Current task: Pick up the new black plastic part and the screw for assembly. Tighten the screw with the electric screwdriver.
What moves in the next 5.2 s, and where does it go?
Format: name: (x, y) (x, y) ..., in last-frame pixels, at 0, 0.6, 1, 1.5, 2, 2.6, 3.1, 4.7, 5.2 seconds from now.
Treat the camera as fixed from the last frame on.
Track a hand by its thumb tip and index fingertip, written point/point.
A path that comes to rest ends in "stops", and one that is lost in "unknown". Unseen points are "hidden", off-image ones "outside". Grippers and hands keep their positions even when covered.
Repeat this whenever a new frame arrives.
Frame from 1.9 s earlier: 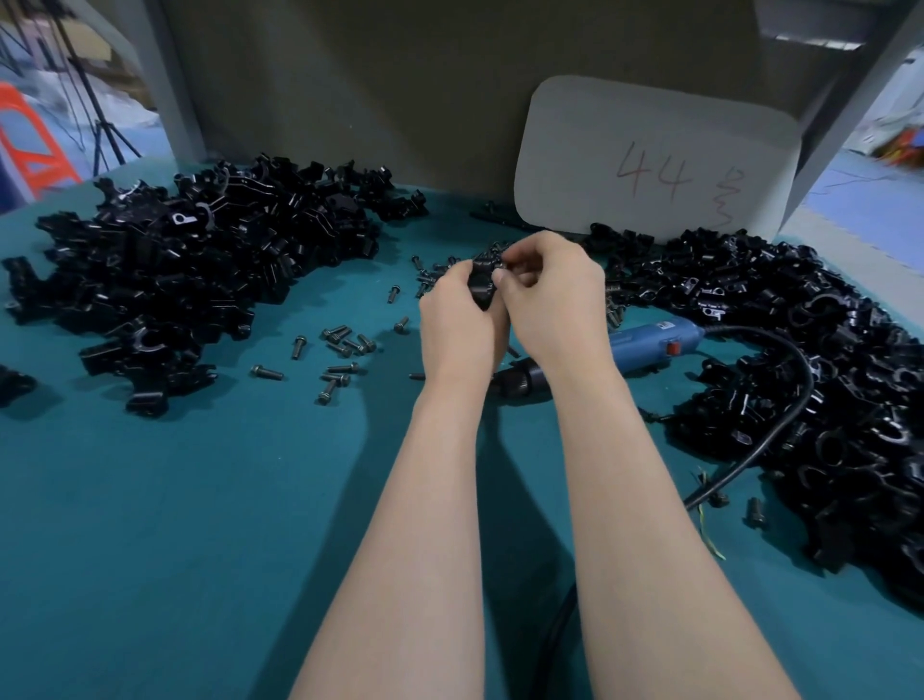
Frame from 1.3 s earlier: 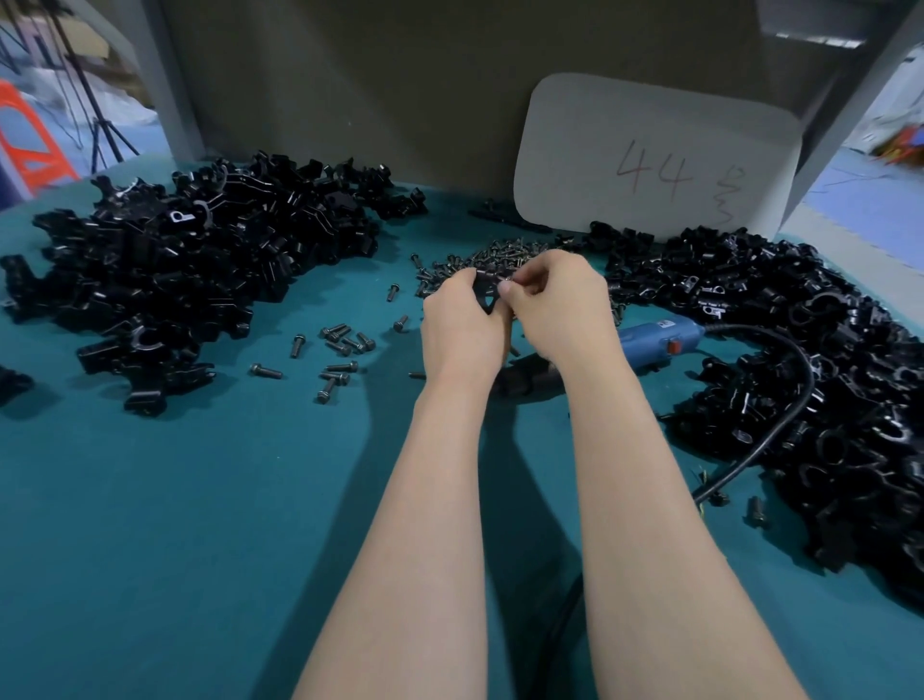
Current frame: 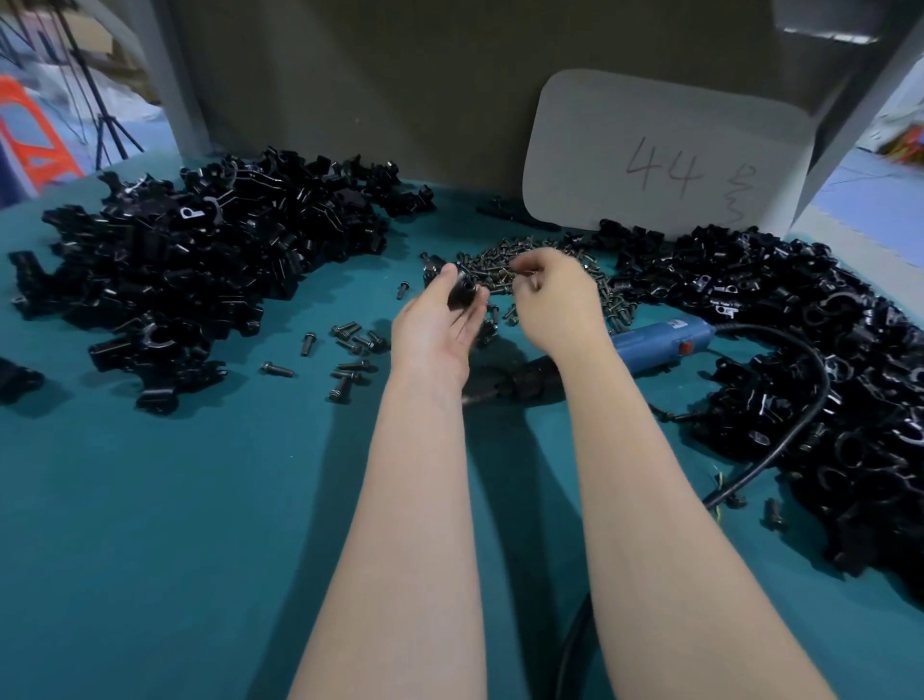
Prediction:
black plastic clamp: (453, 283) (459, 273) (468, 271) (479, 270) (467, 268) (459, 278) (452, 274) (465, 311) (463, 309)
blue electric screwdriver: (621, 355) (621, 355) (621, 355) (621, 355) (621, 355) (608, 358) (606, 335) (673, 294) (674, 295)
small metal screw: (517, 274) (495, 288) hidden hidden hidden hidden hidden hidden hidden
left hand: (460, 270)/(469, 283) (485, 270)/(483, 270) (491, 265)/(480, 260) (506, 260)/(487, 251) (495, 256)/(475, 248) (471, 263)/(476, 278) (463, 264)/(465, 272) (478, 312)/(459, 323) (475, 313)/(459, 322)
right hand: (519, 274)/(507, 266) (505, 286)/(504, 281) (507, 266)/(503, 307) (524, 263)/(507, 312) (502, 287)/(509, 298) (583, 303)/(612, 308) (591, 301)/(608, 301) (759, 239)/(720, 265) (757, 248)/(723, 270)

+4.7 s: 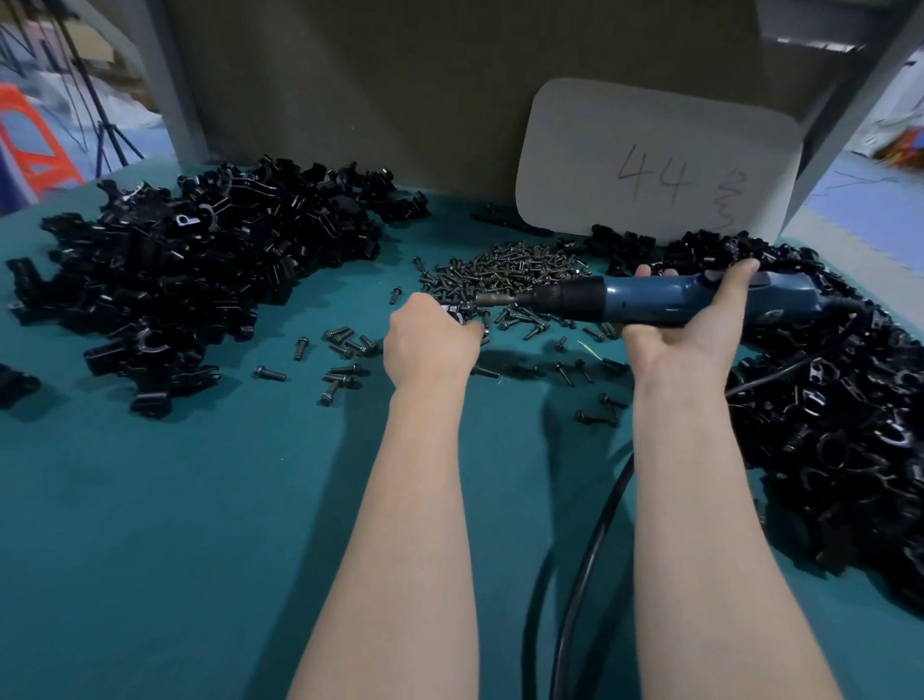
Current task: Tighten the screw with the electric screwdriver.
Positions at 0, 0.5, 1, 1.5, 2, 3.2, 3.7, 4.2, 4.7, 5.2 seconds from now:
black plastic clamp: (456, 316) (455, 314) (455, 315) (453, 313) (453, 312) hidden hidden (458, 365) (461, 364) (439, 314)
blue electric screwdriver: (657, 299) (659, 300) (657, 300) (656, 294) (655, 286) (677, 221) (681, 211) (686, 198) (685, 187) (661, 206)
left hand: (469, 317)/(451, 328) (466, 318)/(451, 327) (466, 318)/(452, 330) (468, 317)/(447, 329) (468, 318)/(445, 330) (476, 340)/(450, 349) (477, 345)/(451, 353) (482, 345)/(456, 352) (481, 341)/(456, 353) (460, 317)/(444, 333)
right hand: (740, 245)/(705, 270) (739, 254)/(708, 275) (723, 252)/(694, 267) (705, 243)/(697, 271) (708, 233)/(710, 259) (711, 165)/(713, 159) unknown

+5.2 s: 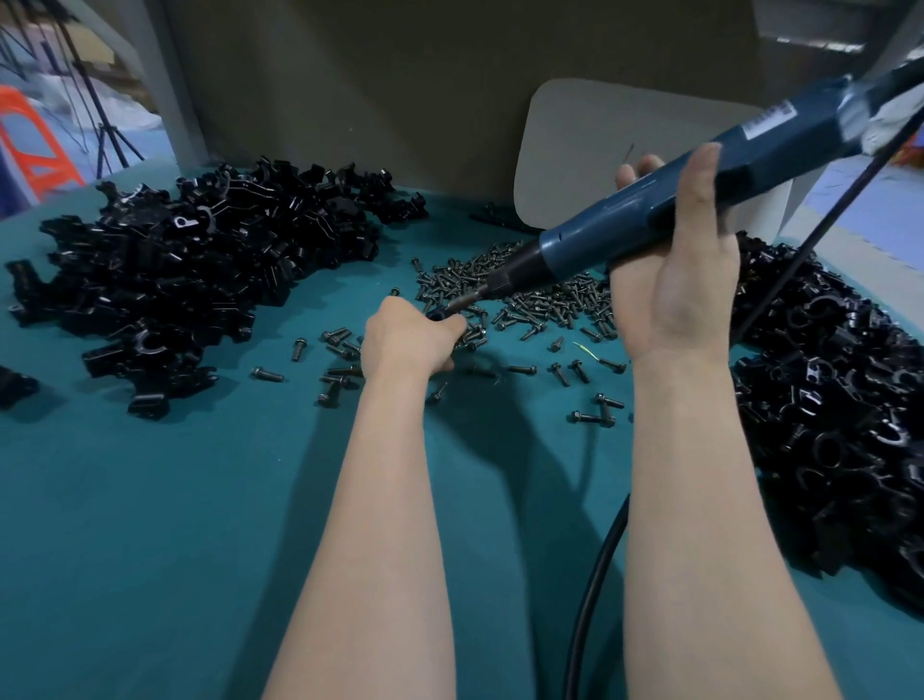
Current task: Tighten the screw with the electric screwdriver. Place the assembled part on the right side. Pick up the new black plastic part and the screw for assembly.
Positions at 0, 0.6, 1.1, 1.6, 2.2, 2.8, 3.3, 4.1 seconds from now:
black plastic clamp: (436, 315) (400, 298) (397, 292) (402, 289) (463, 285) (475, 305) (508, 277) (529, 278)
blue electric screwdriver: (653, 206) (633, 233) (595, 303) (602, 317) (621, 337) (603, 344) (569, 356) (569, 335)
left hand: (457, 317)/(441, 334) (436, 326)/(439, 329) (411, 308)/(383, 282) (393, 295)/(380, 291) (452, 291)/(459, 284) (477, 264)/(484, 292) (523, 268)/(512, 270) (549, 269)/(553, 273)
right hand: (696, 140)/(676, 145) (625, 181)/(651, 186) (608, 245)/(652, 277) (632, 257)/(633, 295) (647, 276)/(648, 299) (603, 285)/(612, 299) (534, 283)/(533, 306) (544, 278)/(551, 286)

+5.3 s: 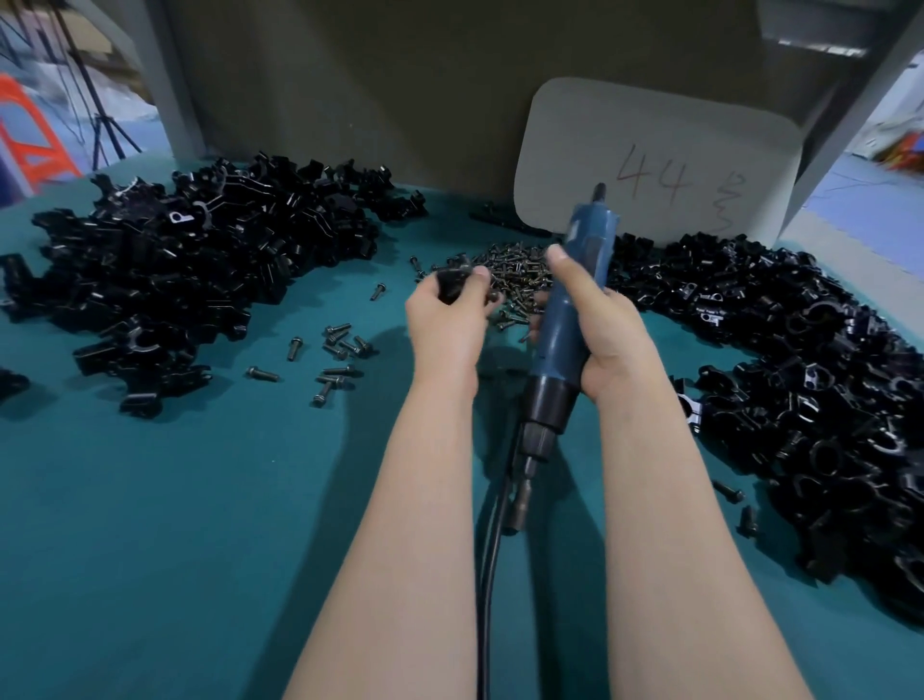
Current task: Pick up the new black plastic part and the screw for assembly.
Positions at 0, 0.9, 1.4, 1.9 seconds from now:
black plastic clamp: (458, 284) (436, 299) (443, 302) (439, 307)
blue electric screwdriver: (563, 339) (611, 311) (628, 303) (645, 294)
left hand: (482, 269)/(483, 271) (462, 295)/(454, 293) (470, 296)/(460, 300) (461, 308)/(452, 313)
right hand: (540, 251)/(543, 281) (654, 216)/(611, 251) unknown

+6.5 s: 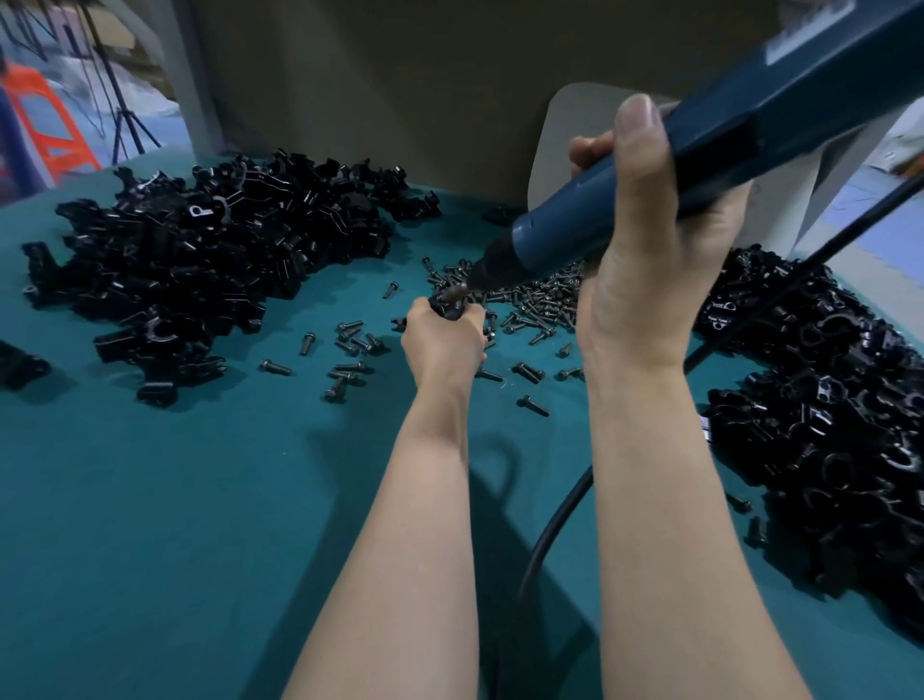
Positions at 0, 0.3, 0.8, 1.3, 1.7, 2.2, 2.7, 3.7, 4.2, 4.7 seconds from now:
blue electric screwdriver: (671, 162) (666, 158) (665, 151) hidden hidden hidden hidden hidden hidden (574, 385)
left hand: (467, 305)/(460, 309) (473, 308)/(465, 315) (481, 314)/(475, 319) unknown
right hand: (615, 119)/(642, 126) (589, 127)/(626, 126) (577, 117)/(612, 126) unknown

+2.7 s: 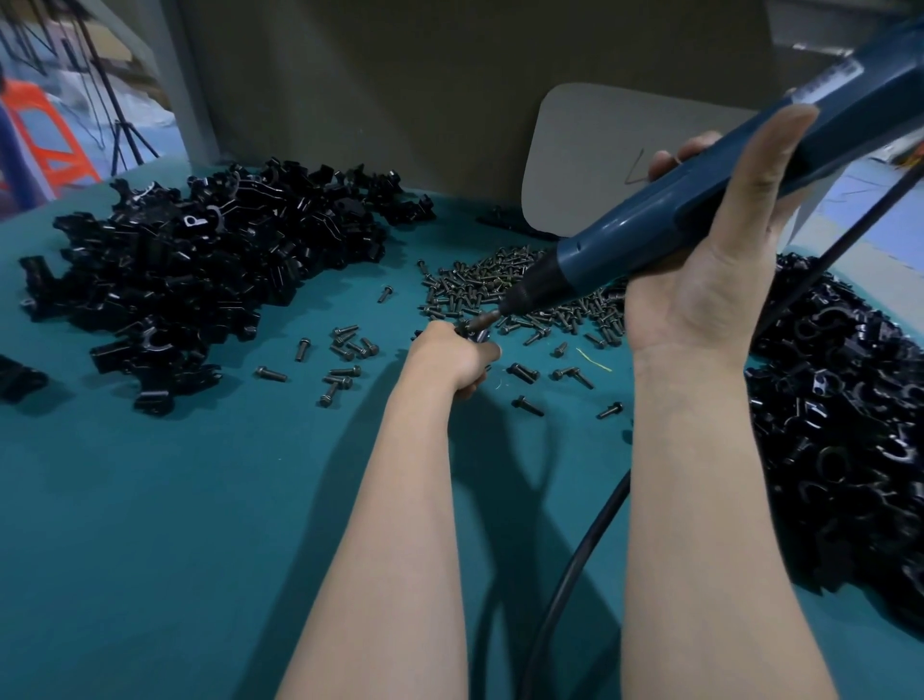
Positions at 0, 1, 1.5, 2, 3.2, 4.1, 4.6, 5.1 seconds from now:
black plastic clamp: hidden hidden hidden (442, 299) (463, 294) stops
blue electric screwdriver: hidden hidden hidden (569, 384) (551, 409) stops

